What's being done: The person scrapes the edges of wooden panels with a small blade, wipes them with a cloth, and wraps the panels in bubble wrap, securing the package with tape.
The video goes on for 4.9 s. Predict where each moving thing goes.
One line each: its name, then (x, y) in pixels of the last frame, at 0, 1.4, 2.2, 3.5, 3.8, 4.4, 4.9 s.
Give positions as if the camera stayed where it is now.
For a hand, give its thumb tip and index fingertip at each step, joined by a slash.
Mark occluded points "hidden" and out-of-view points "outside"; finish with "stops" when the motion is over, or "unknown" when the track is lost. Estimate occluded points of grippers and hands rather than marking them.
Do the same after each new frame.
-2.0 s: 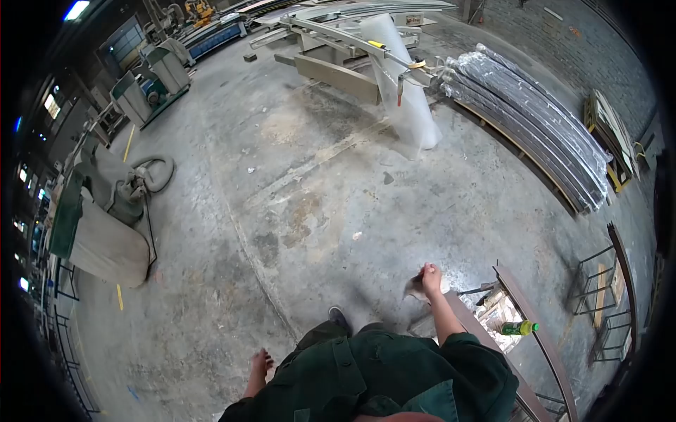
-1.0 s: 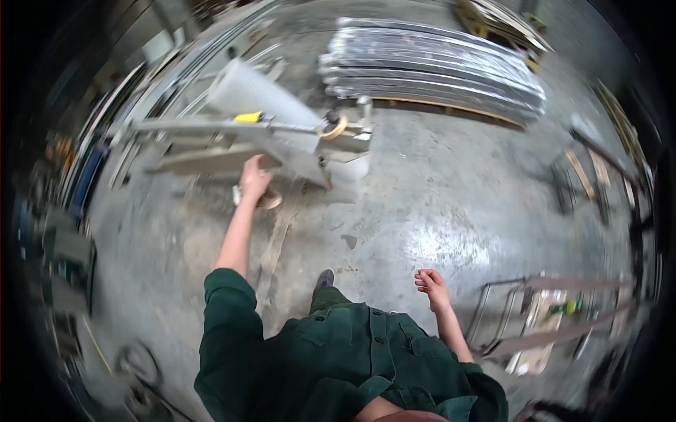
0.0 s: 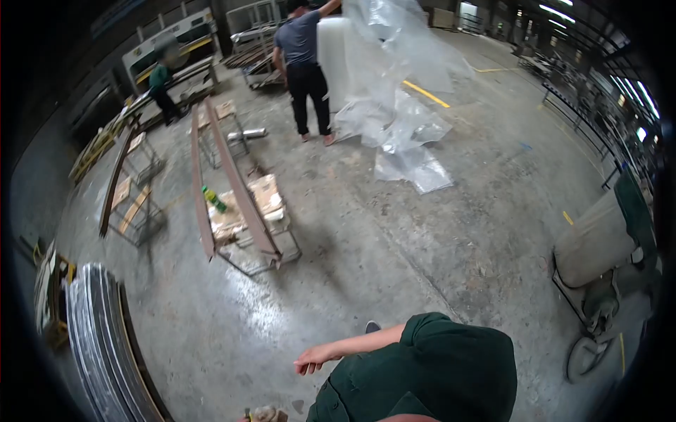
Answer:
stained wiping cloth: (267, 415) (307, 151) (256, 147) (213, 126) (209, 124) (212, 114) (212, 114)
yellow utility knife: (247, 415) (347, 137) (293, 103) (234, 91) (226, 92) (211, 102) (210, 102)
long brown wooden panel: (231, 171) (231, 171) (231, 171) (216, 140) (217, 138) (212, 124) (211, 123)
left hand: (266, 399)/(257, 397) (311, 148)/(309, 146) (253, 142)/(248, 145) (217, 123)/(209, 127) (216, 122)/(208, 126) (212, 116)/(206, 119) (213, 116)/(206, 120)
right hand: (296, 354)/(302, 365) (345, 133)/(344, 139) (286, 102)/(287, 105) (228, 94)/(229, 95) (218, 96)/(219, 97) (208, 103)/(210, 105) (207, 103)/(209, 105)

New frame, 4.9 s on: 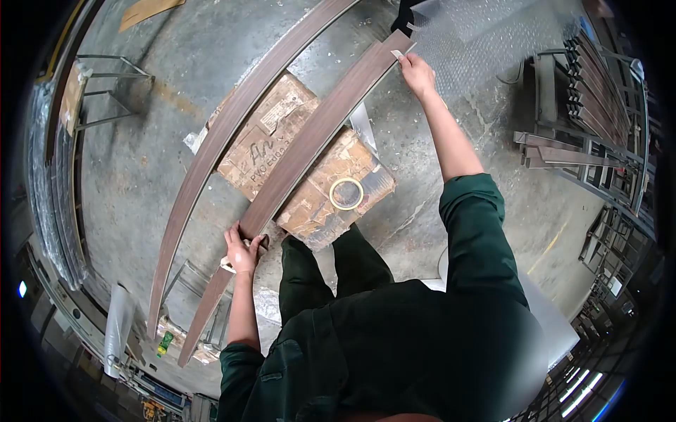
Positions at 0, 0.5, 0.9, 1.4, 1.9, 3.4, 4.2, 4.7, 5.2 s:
stained wiping cloth: (255, 251) (257, 249) (259, 247) (260, 248) (256, 252) (224, 306) (200, 346) (200, 347) (192, 363)
yellow utility knife: (410, 70) (410, 68) (402, 83) (395, 120) (364, 166) (266, 287) (244, 317) (228, 336) (224, 340)
long brown wooden panel: (254, 219) (253, 220) (251, 221) (252, 220) (260, 211) (244, 217) (241, 235) (237, 240) (228, 242)
left hand: (260, 237)/(237, 222) (260, 235)/(237, 221) (260, 236)/(238, 221) (259, 236)/(239, 222) (260, 237)/(239, 223) (218, 298)/(205, 287) (201, 341)/(191, 330) (201, 341)/(191, 332) (191, 357)/(181, 348)
right hand: (400, 58)/(403, 61) (400, 56)/(404, 64) (390, 67)/(391, 74) (370, 91)/(372, 97) (332, 136)/(337, 140) (240, 270)/(245, 268) (221, 302)/(227, 299) (210, 325)/(214, 324) (205, 332)/(209, 329)

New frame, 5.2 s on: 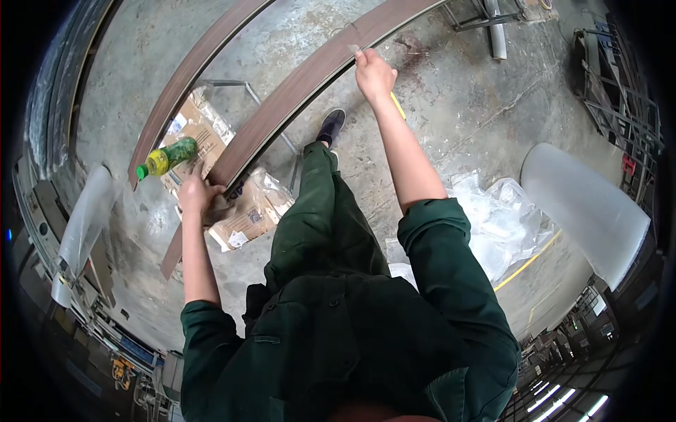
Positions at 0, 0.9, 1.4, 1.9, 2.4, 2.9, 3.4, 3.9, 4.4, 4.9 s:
stained wiping cloth: (217, 209) (173, 277) (173, 289) (171, 290) (166, 288) (164, 286) (152, 276) (165, 289) (161, 270) (160, 269)
yellow utility knife: (387, 91) (279, 177) (288, 186) (247, 210) (217, 258) (201, 288) (194, 303) (214, 313) (197, 295) (194, 297)
long brown wooden panel: (357, 37) (282, 109) (256, 141) (245, 153) (208, 200) (186, 240) (179, 251) (180, 248) (176, 254) (176, 257)
left hand: (222, 188)/(205, 160) (169, 261)/(154, 250) (165, 272)/(167, 267) (165, 273)/(165, 270) (164, 273)/(162, 272) (164, 274)/(161, 273) (163, 276)/(155, 268) (173, 287)/(168, 280) (168, 268)/(164, 258) (169, 268)/(165, 259)
right hand: (358, 54)/(361, 59) (259, 155)/(268, 155) (265, 145)/(268, 151) (227, 194)/(235, 190) (198, 241)/(204, 239) (182, 269)/(188, 268) (175, 293)/(179, 294) (193, 294)/(201, 292) (178, 278)/(181, 274) (176, 281)/(180, 279)

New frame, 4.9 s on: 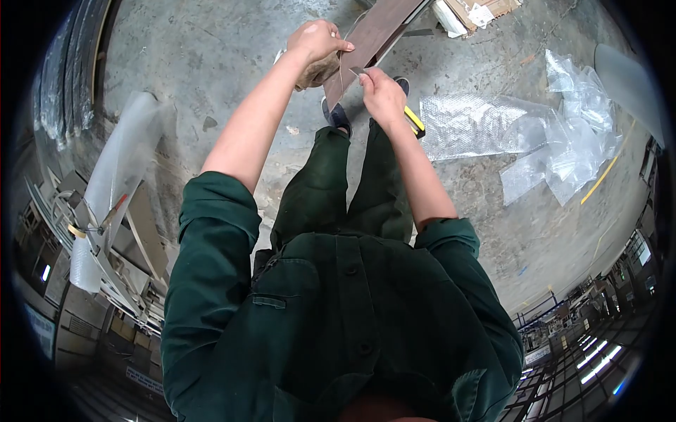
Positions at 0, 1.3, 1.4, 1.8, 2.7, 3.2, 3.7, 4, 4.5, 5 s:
stained wiping cloth: (316, 70) (201, 194) (212, 179) (329, 52) outside outside outside outside outside outside
yellow utility knife: (401, 109) (431, 167) (441, 160) (547, 152) (600, 51) hidden hidden outside outside outside
long brown wooden panel: (391, 13) outside outside outside outside outside outside outside outside outside
left hand: (352, 50)/(335, 44) (196, 171)/(187, 170) (217, 156)/(208, 153) (342, 17)/(325, 15) outside unknown
right hand: (360, 79)/(365, 81) (462, 138)/(449, 130) (460, 140)/(444, 134) (557, 143)/(548, 137) (602, 45)/(598, 43) unknown

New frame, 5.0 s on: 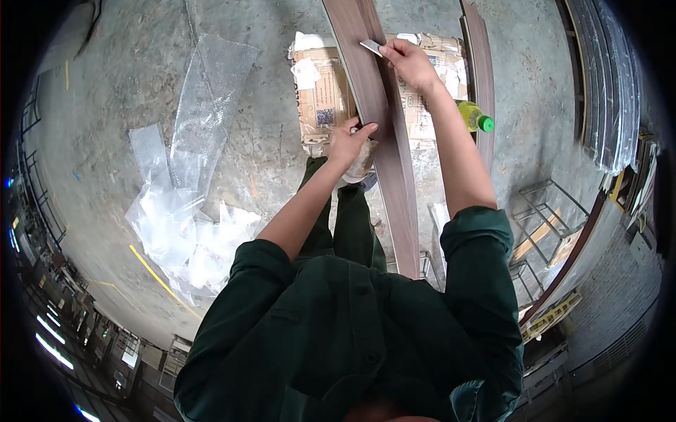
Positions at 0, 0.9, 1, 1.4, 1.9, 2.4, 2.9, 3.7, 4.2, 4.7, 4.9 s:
stained wiping cloth: (360, 161) (363, 179) (363, 183) (370, 171) (422, 152) (264, 111) (299, 158) (448, 164) (394, 170) (394, 186) (400, 195)
yellow utility knife: (399, 60) (423, 88) (425, 93) (526, 155) (488, 177) (427, 82) (439, 154) (416, 302) (382, 307) (384, 292) (387, 297)
green plastic bottle: (470, 116) (470, 116) (470, 116) (470, 116) (457, 120) (246, 48) (290, 106) (471, 139) (458, 131) stops
long brown wooden panel: (395, 174) (398, 192) (399, 196) (410, 214) (410, 214) (410, 214) (410, 214) (419, 266) (393, 260) (395, 273) (397, 271)
left hand: (374, 126)/(363, 127) (378, 155)/(374, 148) (380, 161)/(377, 153) (413, 150)/(395, 104) (470, 137)/(474, 116) (251, 55)/(233, 28) (297, 112)/(281, 87) (484, 153)/(482, 130) (425, 171)/(438, 142) (375, 202)/(405, 202) (379, 210)/(405, 208)
right hand: (383, 50)/(384, 56) (386, 84)/(387, 81) (387, 90)/(388, 86) (522, 145)/(514, 137) (496, 147)/(489, 149) (384, 77)/(384, 75) (403, 154)/(404, 153) (434, 289)/(429, 289) (394, 301)/(387, 302) (400, 290)/(389, 290) (402, 295)/(391, 294)

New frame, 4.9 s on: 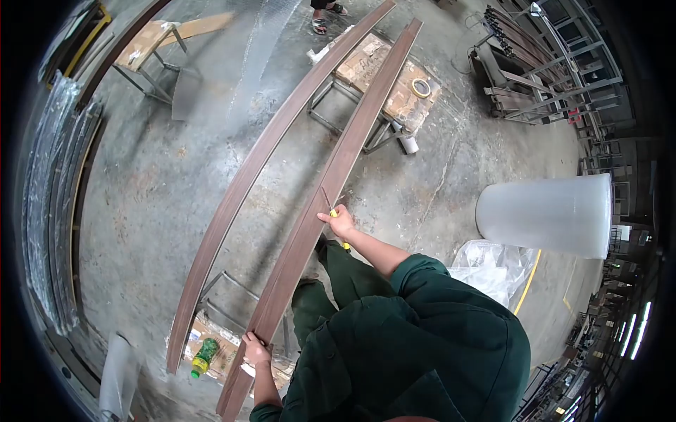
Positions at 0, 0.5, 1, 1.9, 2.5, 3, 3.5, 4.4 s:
stained wiping cloth: (249, 366) (258, 356) (250, 326) (251, 334) (242, 376) (219, 420) (245, 421) (150, 351)
yellow utility knife: (338, 223) (342, 223) (339, 226) (345, 210) (291, 217) (226, 313) (196, 340) (183, 334)
long brown wooden panel: (315, 211) (319, 207) (320, 203) (322, 204) (292, 265) (291, 292) stops
long brown wooden panel: (244, 179) (244, 179) (244, 179) (244, 179) (244, 179) (244, 179) (244, 179) (229, 204)
left hand: (270, 345)/(253, 335) (271, 345)/(251, 329) (282, 309)/(261, 294) (275, 311)/(260, 297) (234, 356)/(223, 352) (205, 413)/(203, 414) (233, 418)/(233, 419) (173, 339)/(160, 327)
right hand: (320, 213)/(334, 215) (332, 204)/(332, 213) (334, 204)/(332, 215) (326, 195)/(333, 203) (280, 200)/(275, 205) (222, 313)/(221, 309) (198, 337)/(195, 334) (212, 254)/(224, 259)

